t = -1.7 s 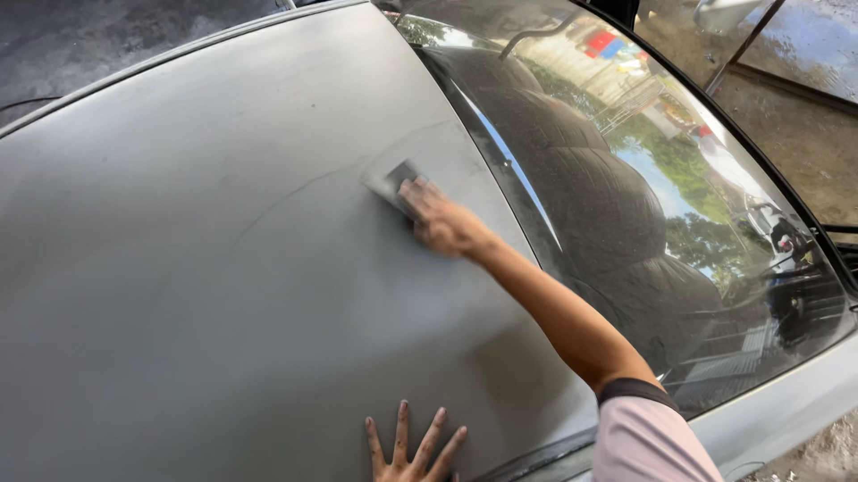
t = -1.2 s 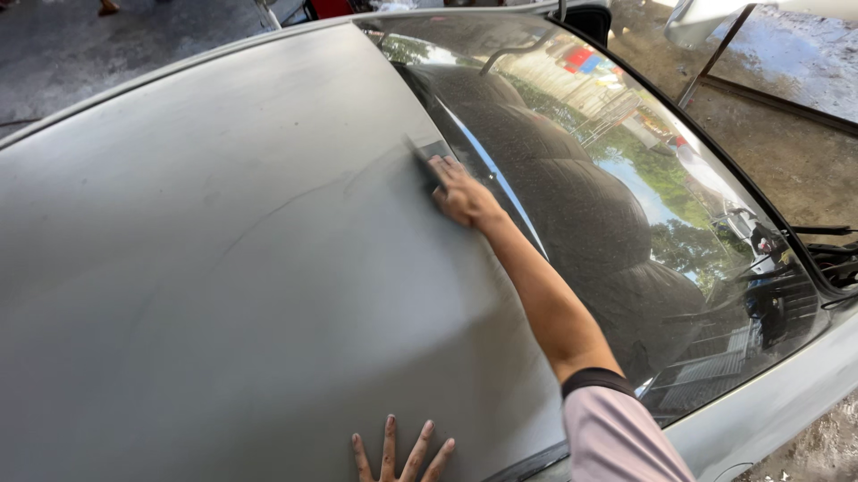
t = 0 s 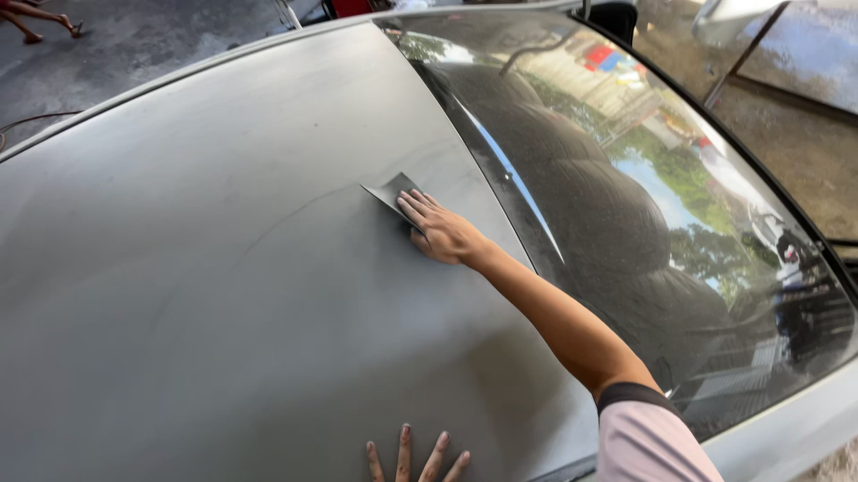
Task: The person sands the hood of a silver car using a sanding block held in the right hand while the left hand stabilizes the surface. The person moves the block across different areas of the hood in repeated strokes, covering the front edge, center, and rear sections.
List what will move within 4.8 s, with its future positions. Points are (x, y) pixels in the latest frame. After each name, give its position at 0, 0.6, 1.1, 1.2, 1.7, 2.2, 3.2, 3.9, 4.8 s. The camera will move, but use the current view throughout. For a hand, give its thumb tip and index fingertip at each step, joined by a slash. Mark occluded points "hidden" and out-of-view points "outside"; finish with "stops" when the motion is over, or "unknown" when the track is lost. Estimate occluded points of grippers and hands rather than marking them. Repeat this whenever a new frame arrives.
dark gray sandpaper pad: (398, 197) (426, 174) (395, 206) (451, 155) (431, 166) (368, 212) (448, 164) (458, 159) (375, 202)
right hand: (436, 211)/(429, 181) (438, 203)/(431, 171) (437, 210)/(424, 180) (438, 198)/(437, 168) (422, 204)/(426, 174) (407, 229)/(389, 198) (434, 212)/(431, 182) (442, 211)/(444, 179) (405, 216)/(394, 183)

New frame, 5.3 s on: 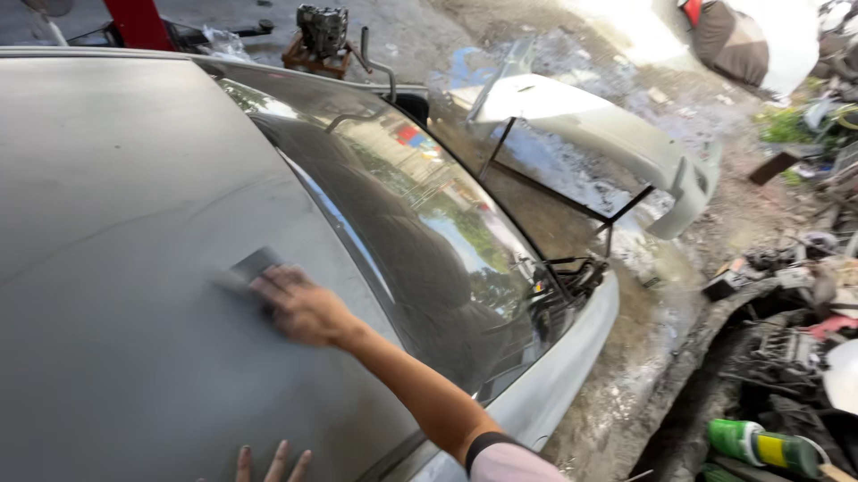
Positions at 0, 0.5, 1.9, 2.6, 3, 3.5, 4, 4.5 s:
dark gray sandpaper pad: (256, 276) (314, 337) (209, 424) (259, 465) (282, 396) (126, 262) (171, 262) (206, 272)
right hand: (269, 338)/(235, 303) (329, 383)/(315, 341) (246, 465)/(218, 423) outside/(276, 457) (348, 384)/(350, 346) (362, 388)/(362, 345) (364, 395)/(363, 351) (362, 399)/(362, 353)

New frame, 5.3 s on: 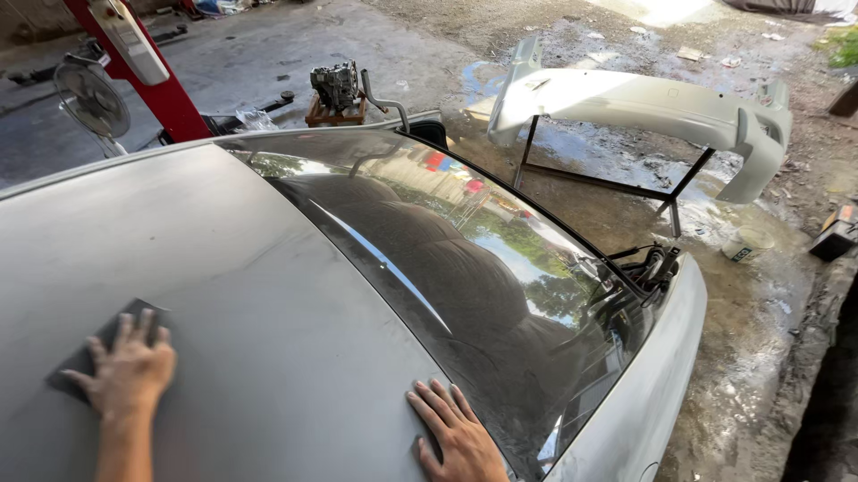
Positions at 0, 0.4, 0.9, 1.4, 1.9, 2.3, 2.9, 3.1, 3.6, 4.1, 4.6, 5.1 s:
dark gray sandpaper pad: (115, 351) (41, 387) (47, 374) (66, 362) outside (137, 362) outside (239, 402) (191, 391) (185, 375) (210, 384) (207, 360)
left hand: (240, 318)/(229, 287) (149, 350)/(145, 314) (214, 312)/(206, 290) (165, 323)/(150, 298) (99, 373)/(78, 341) (186, 381)/(186, 346) (81, 430)/(64, 394) (238, 425)/(249, 385) (211, 399)/(206, 366) (190, 393)/(194, 361) (185, 410)/(208, 366) (205, 393)/(216, 352)
right hand: (423, 445)/(415, 393) (422, 439)/(413, 388) (423, 435)/(414, 386) (426, 431)/(416, 383) (424, 425)/(414, 379) (423, 417)/(413, 374) outside/(310, 475) outside outside stops

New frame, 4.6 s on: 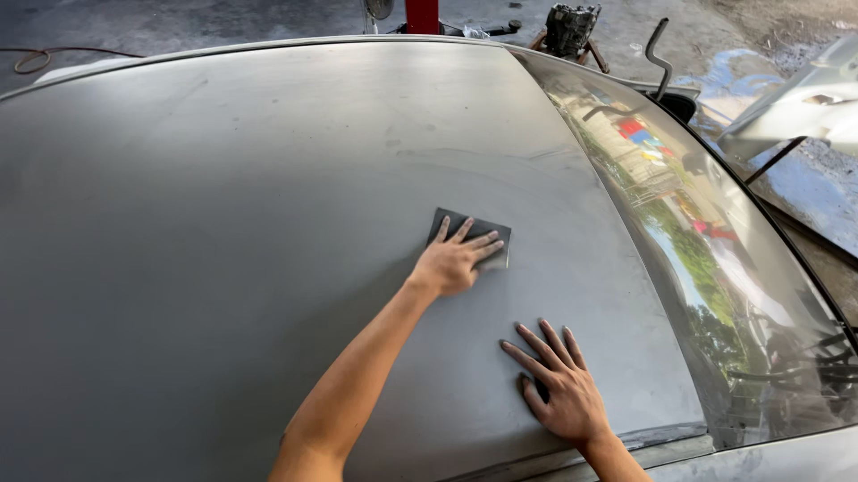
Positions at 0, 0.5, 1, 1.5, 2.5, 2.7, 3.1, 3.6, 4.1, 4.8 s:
dark gray sandpaper pad: (471, 238) (470, 221) (421, 231) (446, 232) (469, 228) (246, 209) (368, 231) (359, 227) (437, 211) (361, 180)
left hand: (452, 248)/(472, 225) (462, 244)/(475, 219) (431, 246)/(444, 220) (440, 237)/(447, 209) (446, 245)/(464, 224) (319, 188)/(305, 163) (377, 248)/(387, 224) (366, 251)/(375, 226) (441, 225)/(446, 204) (403, 174)/(385, 146)

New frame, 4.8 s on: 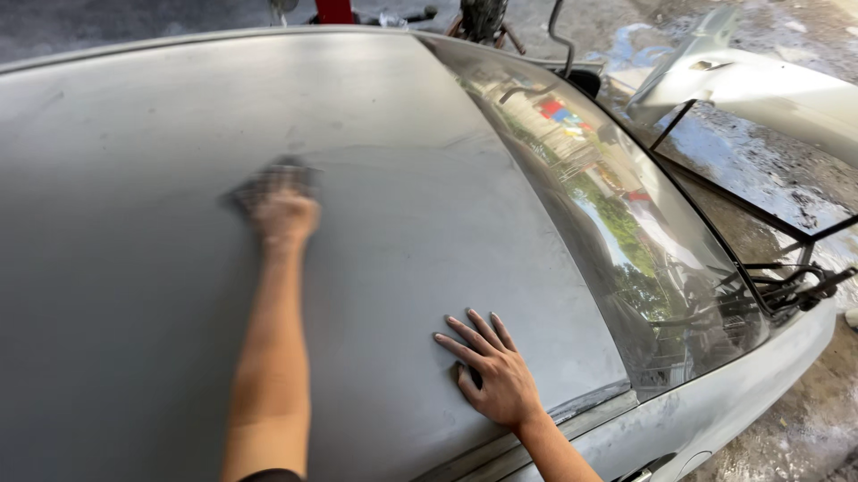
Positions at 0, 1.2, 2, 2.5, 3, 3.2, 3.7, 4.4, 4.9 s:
dark gray sandpaper pad: (271, 187) (212, 235) (175, 254) (177, 288) (275, 326) (249, 318) (102, 251) (106, 261) (123, 252)
left hand: (316, 176)/(293, 149) (276, 225)/(265, 204) (209, 239)/(195, 221) (229, 281)/(210, 255) (315, 335)/(300, 299) (291, 329)/(276, 294) (164, 225)/(145, 216) (169, 233)/(141, 213) (210, 231)/(195, 204)
right hand: (465, 369)/(441, 335) (461, 356)/(438, 323) (464, 346)/(441, 315) (459, 344)/(438, 313) (376, 388)/(360, 346) (350, 392)/(330, 355) (375, 393)/(340, 359) (372, 409)/(341, 371) (371, 409)/(339, 371)

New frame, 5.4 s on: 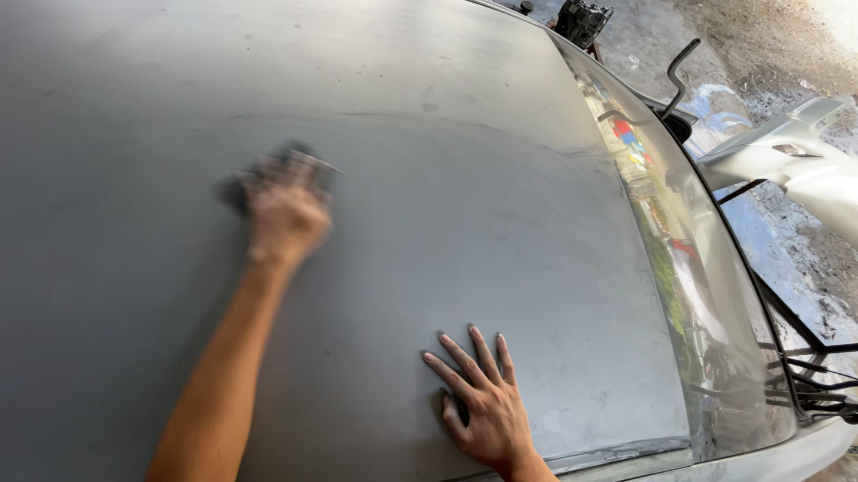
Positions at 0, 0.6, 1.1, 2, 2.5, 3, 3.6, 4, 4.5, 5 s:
dark gray sandpaper pad: (277, 179) (408, 195) (422, 201) (262, 179) (131, 178) (128, 170) (318, 192) (169, 183) (214, 158) (294, 159)
left hand: (328, 193)/(310, 159) (428, 213)/(426, 185) (441, 226)/(447, 203) (309, 184)/(295, 154) (185, 161)/(147, 155) (224, 162)/(209, 135) (334, 207)/(334, 178) (201, 180)/(182, 151) (260, 154)/(237, 130) (328, 173)/(325, 152)

